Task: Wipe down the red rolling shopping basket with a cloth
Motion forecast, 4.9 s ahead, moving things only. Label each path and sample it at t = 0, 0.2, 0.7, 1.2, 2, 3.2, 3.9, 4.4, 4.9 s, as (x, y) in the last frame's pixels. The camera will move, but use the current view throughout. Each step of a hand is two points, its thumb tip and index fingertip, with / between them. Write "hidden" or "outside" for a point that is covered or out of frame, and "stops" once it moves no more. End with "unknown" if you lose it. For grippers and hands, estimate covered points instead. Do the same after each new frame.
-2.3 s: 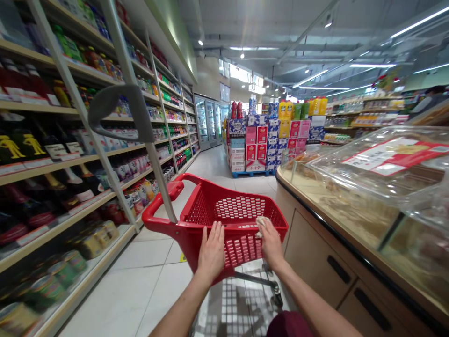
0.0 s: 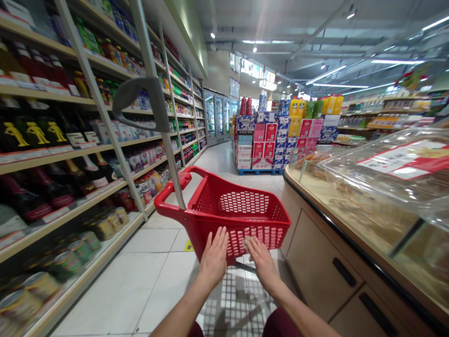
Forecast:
red rolling shopping basket: (228, 218) (226, 217) (227, 218) (224, 216) (224, 216) (215, 213) (217, 214) stops
white wiping cloth: (247, 242) (239, 226) (228, 245) (209, 236) (181, 220) (156, 143) (187, 204) (211, 209) (224, 210)
left hand: (224, 254)/(229, 233) (219, 252)/(223, 232) (202, 255)/(207, 233) (184, 256)/(189, 232) (166, 249)/(169, 225) (172, 231)/(177, 207) (171, 234)/(175, 210) (197, 228)/(199, 209) (208, 229)/(210, 211)
right hand: (254, 249)/(244, 237) (249, 245)/(238, 234) (234, 246)/(222, 236) (216, 243)/(205, 234) (188, 234)/(178, 226) (171, 166)/(153, 159) (193, 207)/(185, 200) (220, 218)/(211, 210) (235, 220)/(227, 212)

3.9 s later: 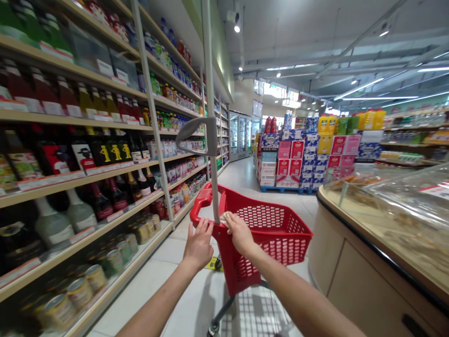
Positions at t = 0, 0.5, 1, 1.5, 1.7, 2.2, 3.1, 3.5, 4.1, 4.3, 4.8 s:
red rolling shopping basket: (253, 232) (252, 230) (251, 229) (250, 230) (249, 232) (248, 234) (257, 237) (260, 237) (269, 238) (271, 235) (267, 237)
white wiping cloth: (225, 218) (246, 226) (258, 229) (290, 233) (311, 241) (299, 269) (237, 236) (234, 239) (250, 273) (241, 219) (249, 165)
left hand: (212, 246)/(215, 223) (233, 244)/(235, 225) (244, 247)/(245, 228) (248, 252)/(250, 233) (248, 254)/(248, 234) (250, 259)/(249, 236) (214, 239)/(212, 226) (220, 239)/(221, 226) (224, 235)/(224, 223) (224, 234)/(223, 225) (241, 240)/(237, 232)
right hand: (231, 222)/(223, 215) (255, 237)/(245, 227) (270, 241)/(261, 231) (296, 244)/(287, 234) (316, 256)/(307, 245) (308, 270)/(298, 258) (249, 252)/(239, 238) (244, 265)/(234, 253) (257, 263)/(246, 250) (253, 235)/(244, 222) (255, 185)/(242, 177)

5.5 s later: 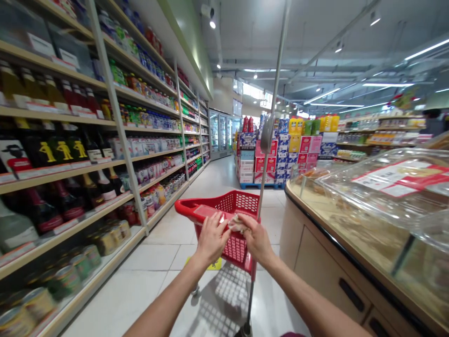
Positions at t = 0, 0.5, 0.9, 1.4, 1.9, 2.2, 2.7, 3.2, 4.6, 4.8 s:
white wiping cloth: (236, 224) (238, 212) (234, 214) (235, 219) (218, 219) (221, 220) (258, 223) (254, 227) (208, 213) (208, 215)
left hand: (227, 229)/(228, 220) (221, 225)/(221, 215) (219, 228)/(220, 215) (228, 228)/(234, 215) (209, 227)/(218, 216) (210, 227)/(217, 214) (247, 226)/(255, 217) (241, 227)/(249, 218) (203, 220)/(211, 211) (206, 219)/(214, 210)
right hand: (250, 230)/(239, 216) (247, 224)/(238, 213) (242, 228)/(233, 214) (256, 228)/(248, 213) (258, 232)/(249, 217) (258, 226)/(252, 215) (261, 226)/(257, 212) (266, 228)/(266, 213) (265, 225)/(264, 217) (264, 225)/(263, 216)

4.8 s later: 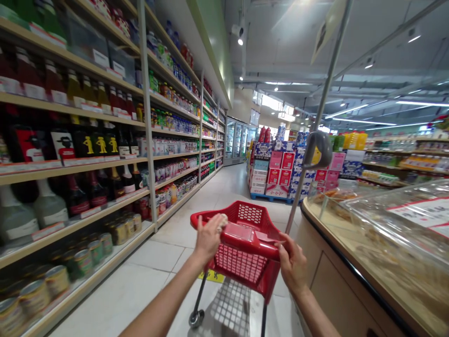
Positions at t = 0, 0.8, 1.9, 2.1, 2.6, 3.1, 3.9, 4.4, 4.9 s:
red rolling shopping basket: (242, 243) (245, 244) (247, 239) (253, 238) (253, 237) (249, 241) (250, 242) (250, 252) (266, 279)
white wiping cloth: (222, 224) (230, 222) (210, 219) (248, 236) (253, 232) (239, 226) (252, 229) (239, 234) (269, 269)
left hand: (220, 228)/(228, 219) (239, 234)/(247, 224) (215, 230)/(221, 217) (229, 239)/(241, 227) (240, 235)/(252, 225) (247, 233)/(254, 223) (260, 236)/(267, 228) (242, 242)/(249, 230) (247, 270)/(261, 259)
right hand: (281, 246)/(280, 235) (286, 250)/(283, 237) (278, 249)/(273, 234) (281, 249)/(278, 232) (288, 248)/(285, 231) (292, 249)/(291, 231) (307, 248)/(307, 232) (299, 250)/(296, 231) (318, 272)/(316, 249)

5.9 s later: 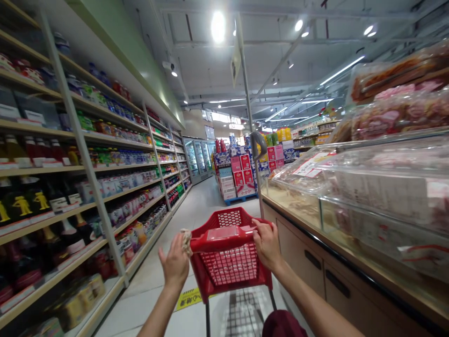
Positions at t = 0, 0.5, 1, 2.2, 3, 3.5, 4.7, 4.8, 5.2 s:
red rolling shopping basket: (228, 248) (243, 238) (238, 245) (220, 256) stops
white wiping cloth: (186, 241) hidden hidden (244, 234) (253, 228) (245, 230) (256, 222) (254, 223) (253, 225)
right hand: (257, 230)/(251, 220) (256, 227)/(255, 214) (248, 228)/(246, 213) (249, 241)/(241, 234) (255, 240)/(246, 231) (251, 235)/(244, 227) (259, 231)/(252, 222) (257, 232)/(251, 225) (258, 230)/(255, 220)

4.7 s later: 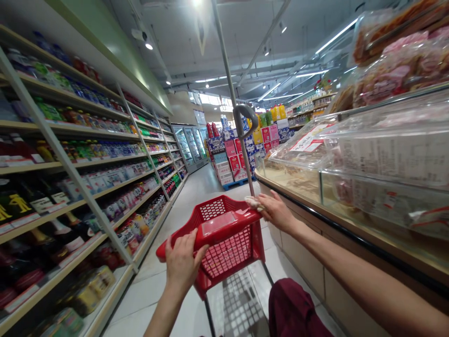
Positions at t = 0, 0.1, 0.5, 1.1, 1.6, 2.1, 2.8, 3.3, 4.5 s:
white wiping cloth: (253, 203) (251, 204) (250, 206) (250, 203) (247, 201) (261, 198) (240, 208) (234, 212) (220, 209)
right hand: (256, 211)/(249, 204) (255, 213)/(247, 207) (256, 210)/(252, 202) (264, 212)/(251, 206) (251, 215)/(240, 209) (265, 215)/(253, 205) (245, 219)/(233, 211) (243, 224)/(231, 216) (217, 228)/(218, 210)

